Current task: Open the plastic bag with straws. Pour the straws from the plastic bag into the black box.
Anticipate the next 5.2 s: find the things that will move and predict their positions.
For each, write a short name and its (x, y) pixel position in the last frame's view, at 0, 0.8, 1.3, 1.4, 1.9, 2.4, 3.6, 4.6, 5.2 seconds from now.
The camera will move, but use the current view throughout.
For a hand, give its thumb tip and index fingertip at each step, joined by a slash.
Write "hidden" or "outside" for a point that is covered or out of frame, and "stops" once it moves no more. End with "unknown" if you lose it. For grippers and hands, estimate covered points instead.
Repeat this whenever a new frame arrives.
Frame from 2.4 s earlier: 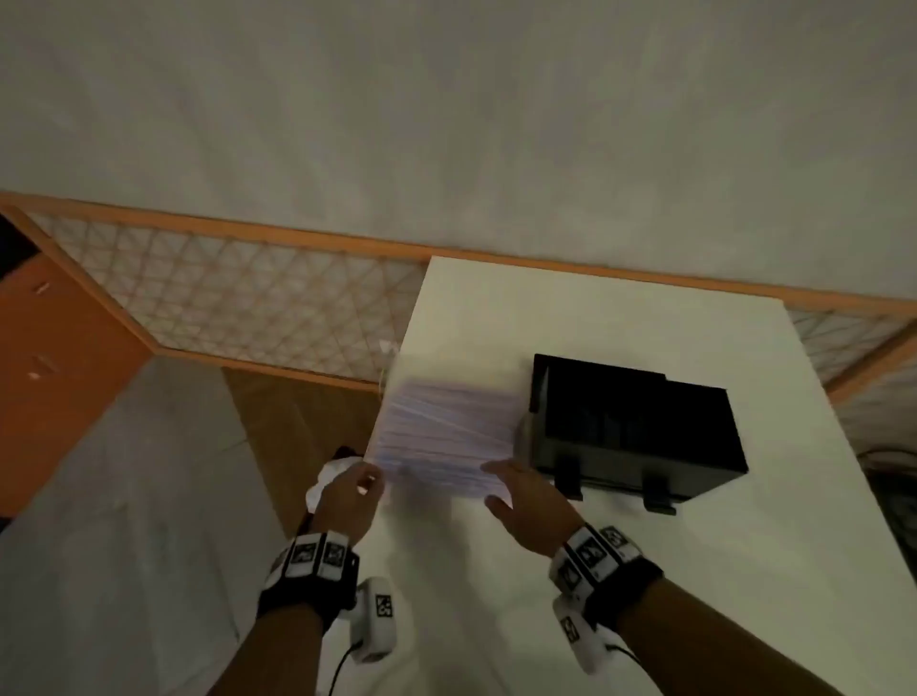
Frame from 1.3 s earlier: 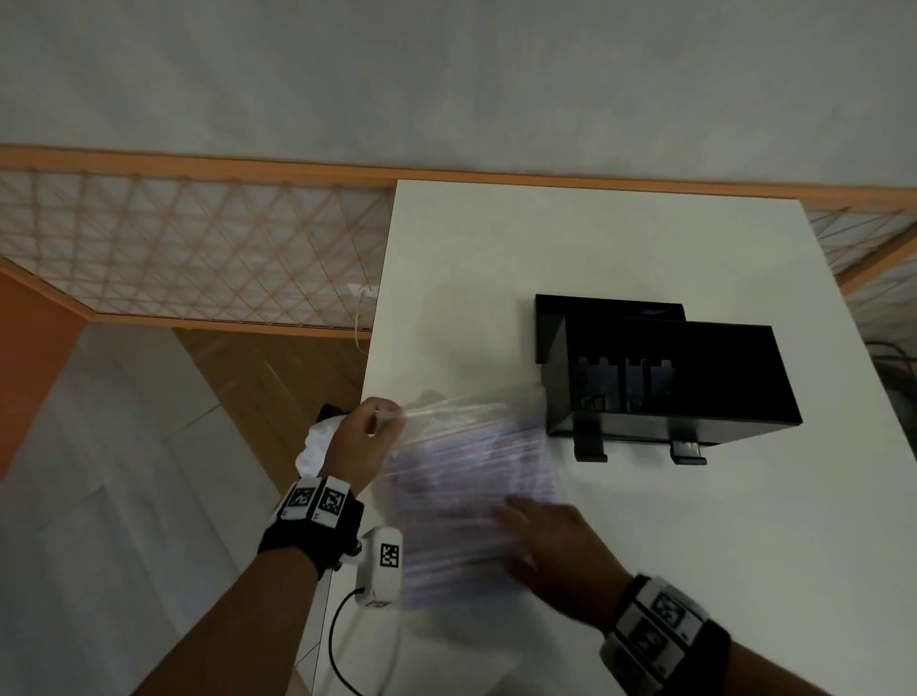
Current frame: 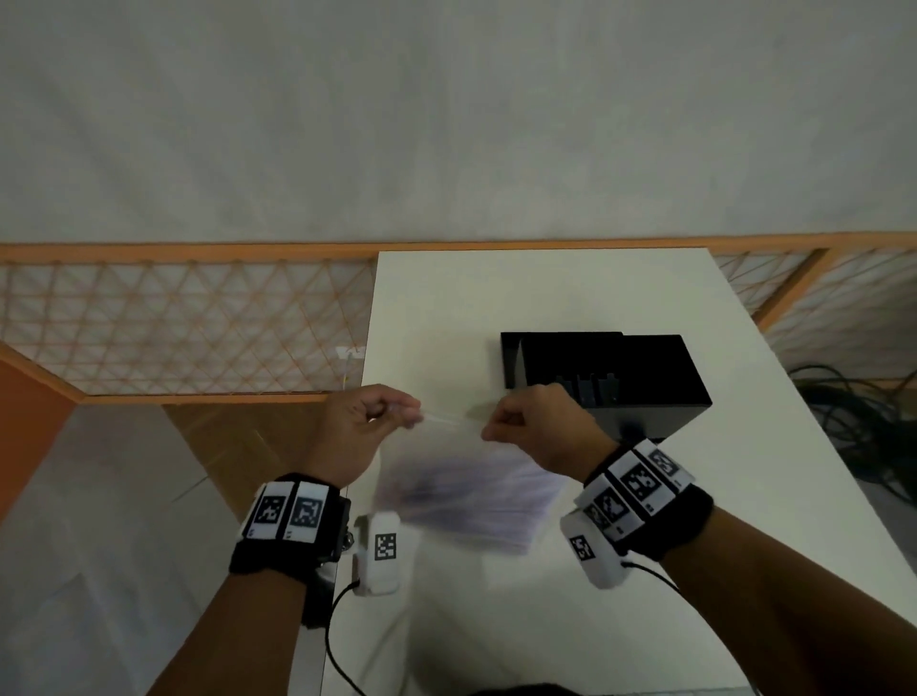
clear plastic bag: (467, 481) (554, 484) (544, 472) (544, 472) (555, 492) (558, 502) (567, 502) (554, 513) (592, 323)
bunch of purple and pink straws: (470, 502) (551, 511) (555, 508) (552, 507) (549, 513) (550, 525) (545, 518) (556, 536) (547, 346)
left hand: (412, 411)/(417, 404) (512, 391)/(485, 398) (540, 419)/(543, 449) (533, 414)/(535, 444) (526, 434)/(527, 457) (535, 449)/(528, 471) (492, 436)/(501, 412) (507, 469)/(506, 490) (547, 399)/(530, 343)
right hand: (482, 431)/(490, 433) (577, 456)/(579, 469) (587, 463)/(592, 473) (599, 470)/(601, 477) (635, 512)/(643, 526) (567, 458)/(561, 458) (587, 454)/(588, 429) (569, 470)/(566, 479) (662, 302)/(650, 284)

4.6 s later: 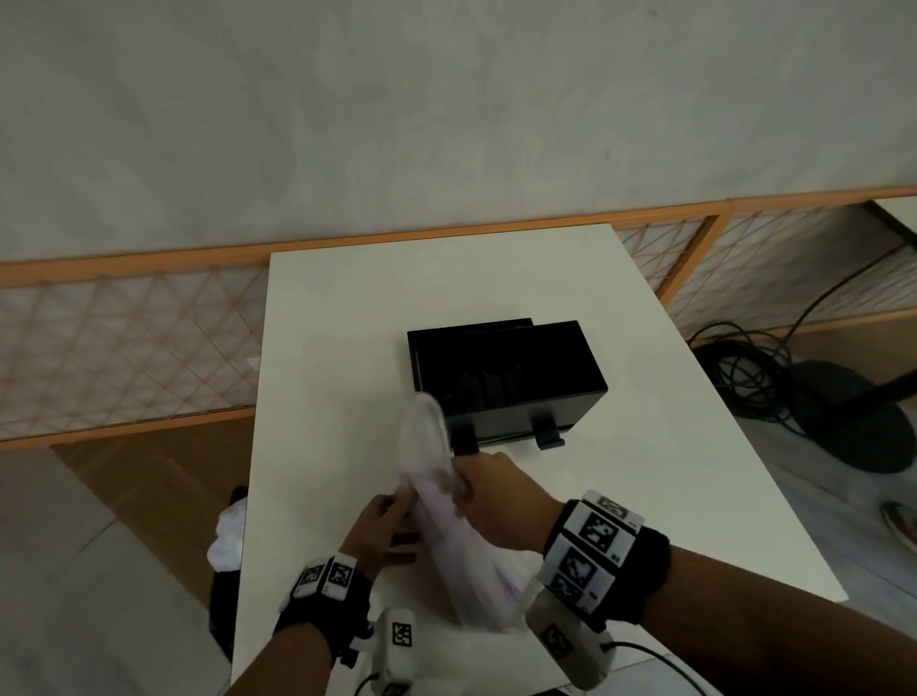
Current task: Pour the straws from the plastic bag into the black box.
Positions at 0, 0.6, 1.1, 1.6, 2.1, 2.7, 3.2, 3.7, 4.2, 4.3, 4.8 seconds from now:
clear plastic bag: (458, 528) (454, 336) (513, 283) (520, 320) (512, 333) (511, 329) (518, 328) (524, 320) (519, 329) (520, 324) (515, 308)
bunch of purple and pink straws: (461, 552) (405, 368) (490, 274) (514, 332) (511, 350) (511, 346) (523, 344) (533, 339) (528, 349) (531, 344) (539, 340)
left hand: (412, 484)/(416, 504) (404, 430)/(398, 361) (485, 296)/(452, 225) (496, 330)/(491, 278) (477, 353)/(462, 319) (445, 383)/(438, 335) (431, 383)/(440, 357) (427, 351)/(429, 350) (430, 363)/(425, 356) (438, 362)/(420, 355) (445, 332)/(423, 305)
right hand: (463, 486)/(459, 497) (524, 306)/(508, 288) (563, 314)/(568, 297) (586, 332)/(613, 311) (586, 327)/(603, 303) (589, 323)/(592, 322) (605, 309)/(609, 310) (606, 304)/(609, 304) (592, 321)/(590, 317) (598, 312)/(599, 310) (607, 295)/(610, 296)

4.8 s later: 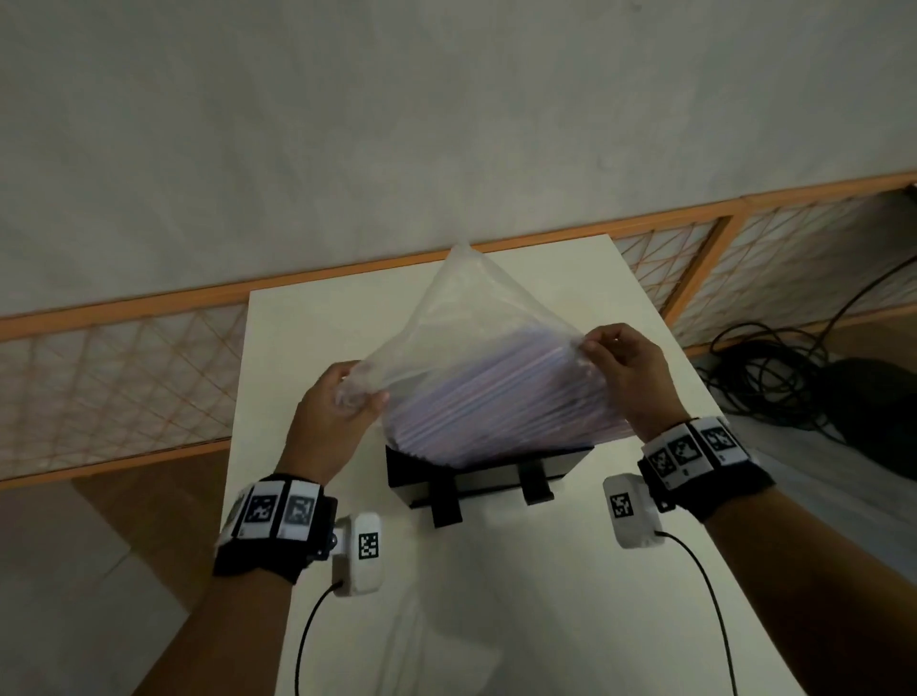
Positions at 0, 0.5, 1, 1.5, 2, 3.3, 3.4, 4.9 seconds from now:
clear plastic bag: (476, 366) (474, 378) (463, 365) (452, 360) (464, 360) (440, 326) stops
left hand: (395, 398)/(373, 368) (403, 426)/(390, 397) (399, 424)/(381, 398) (391, 436)/(370, 384) (412, 447)/(406, 392) (389, 412)/(380, 388) (389, 414)/(378, 383) (395, 413)/(392, 397)
right hand: (583, 344)/(585, 347) (559, 375)/(565, 353) (527, 329)/(529, 330) (521, 315)/(522, 315) (563, 333)/(559, 329) (544, 319)/(545, 317) (543, 319)/(546, 316) (544, 311)/(543, 307)

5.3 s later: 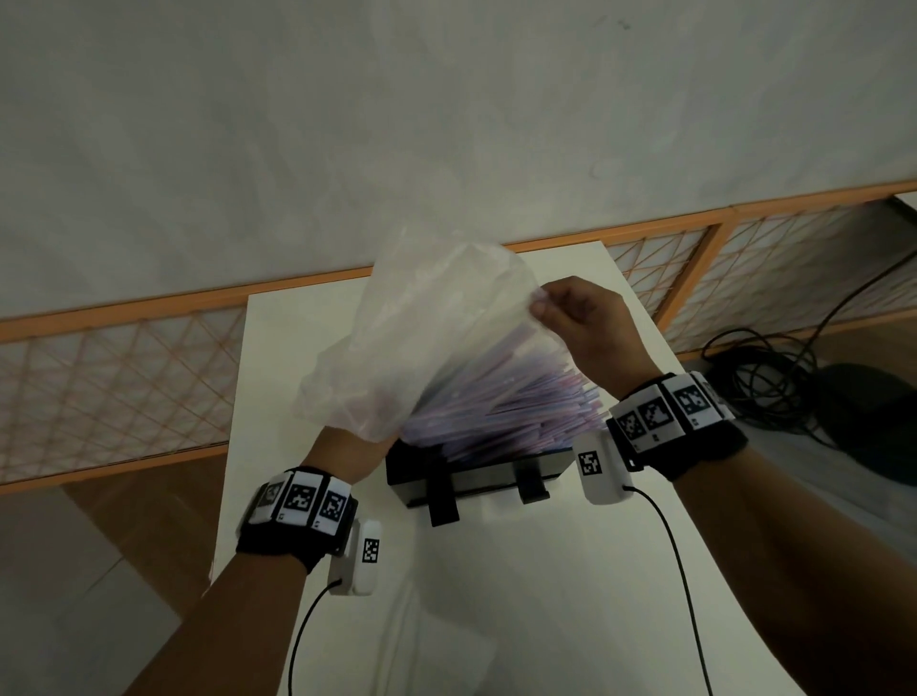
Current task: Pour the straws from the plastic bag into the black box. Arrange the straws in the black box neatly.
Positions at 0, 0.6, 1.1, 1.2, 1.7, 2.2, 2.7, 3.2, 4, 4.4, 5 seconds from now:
clear plastic bag: (433, 333) (443, 330) (434, 313) (432, 310) (426, 316) (394, 322) (257, 477) (326, 505) (304, 521) stops
bunch of purple and pink straws: (504, 399) (501, 409) (498, 409) (499, 410) (499, 418) (499, 418) (499, 418) (499, 418) (517, 440) (534, 485) (540, 478)
black box with two clips: (483, 458) (483, 458) (483, 458) (483, 458) (483, 458) (483, 458) (483, 458) (483, 458) (498, 472) (505, 515) (502, 519)
left hand: (398, 421)/(392, 409) (414, 443)/(402, 408) (405, 432)/(393, 392) (398, 427)/(392, 408) (399, 430)/(392, 413) (345, 405)/(352, 395) (203, 500)/(203, 495) (254, 528)/(240, 509) (311, 490)/(306, 465) (414, 487)/(412, 459) (475, 535)/(469, 464)
right hand: (532, 306)/(533, 300) (534, 329)/(539, 314) (533, 322)/(541, 310) (534, 321)/(541, 309) (531, 324)/(542, 317) (502, 349)/(511, 330) (341, 469)/(361, 436) (508, 490)/(501, 471) (539, 521)/(519, 503) (549, 546)/(535, 545) (542, 503)/(505, 445)

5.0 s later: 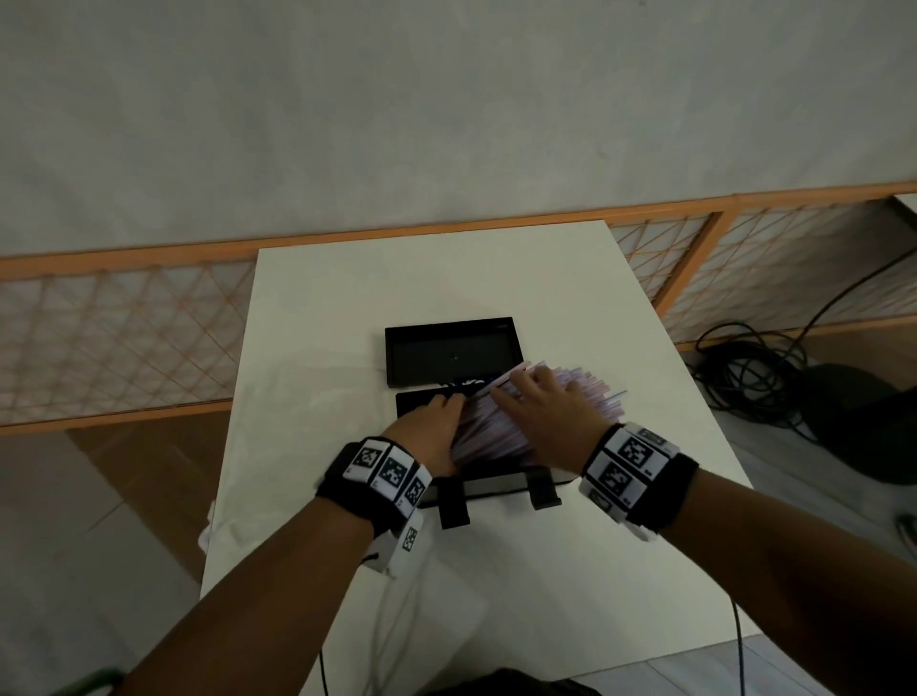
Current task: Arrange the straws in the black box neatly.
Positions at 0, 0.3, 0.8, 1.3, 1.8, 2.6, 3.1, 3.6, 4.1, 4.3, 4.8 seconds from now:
left hand: (464, 466)/(463, 405) (467, 466)/(456, 413) (468, 465)/(464, 417) (486, 478)/(475, 411) (480, 444)/(481, 395) (502, 477)/(500, 406) (486, 460)/(491, 397) (477, 461)/(477, 403) (475, 485)/(481, 412) (475, 484)/(479, 413) (506, 465)/(485, 405)
right hand: (528, 440)/(498, 386) (552, 454)/(524, 416) (546, 406)/(571, 342) (562, 381)/(578, 367) (587, 373)/(579, 353) (588, 383)/(581, 358) (552, 398)/(589, 352) (549, 385)/(585, 359) (534, 403)/(556, 366) (533, 405)/(561, 365) (541, 396)/(564, 369)

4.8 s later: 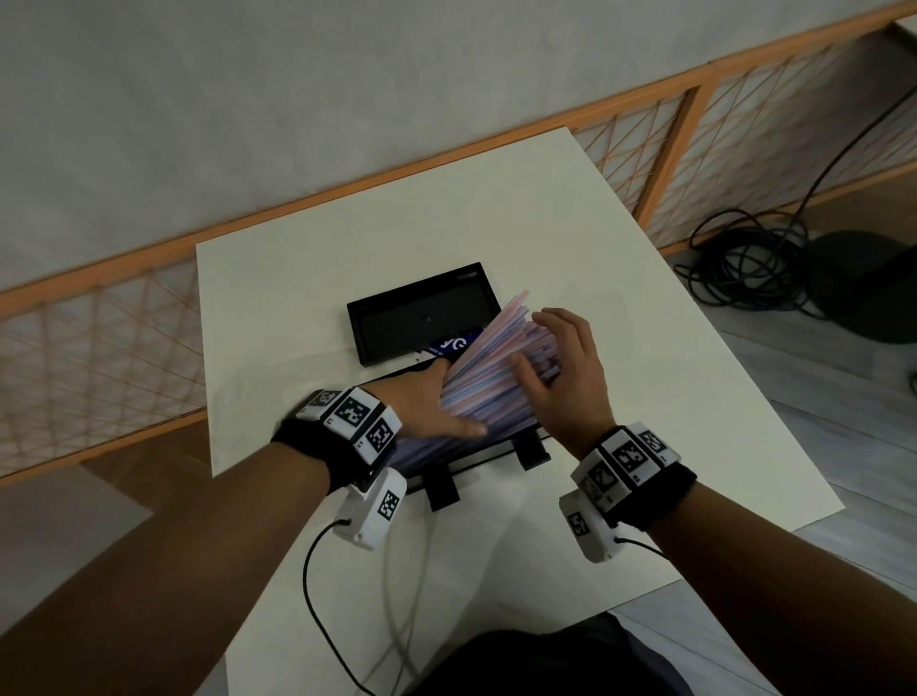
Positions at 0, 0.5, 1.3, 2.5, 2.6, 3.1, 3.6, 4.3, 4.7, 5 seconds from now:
bunch of purple and pink straws: (490, 380) (488, 381) (490, 375) (470, 384) (487, 385) (463, 394) (468, 390) (458, 390) (477, 381) (480, 376)
black box with two clips: (464, 420) (464, 420) (464, 420) (464, 420) (464, 420) (434, 431) (435, 429) (430, 436) (436, 431) (438, 433)
left hand: (488, 435)/(460, 371) (479, 448)/(456, 376) (460, 448)/(455, 381) (464, 447)/(456, 385) (453, 440)/(451, 378) (333, 400)/(351, 379) (342, 408)/(346, 390) (356, 387)/(360, 362) (407, 461)/(391, 377) (409, 430)/(394, 360)
right hand: (514, 354)/(534, 317) (517, 351)/(525, 318) (494, 363)/(526, 304) (451, 420)/(459, 323) (444, 467)/(424, 369) (437, 435)/(402, 396) (414, 430)/(399, 402) (418, 402)/(396, 382) (417, 420)/(396, 372) (413, 440)/(392, 369)

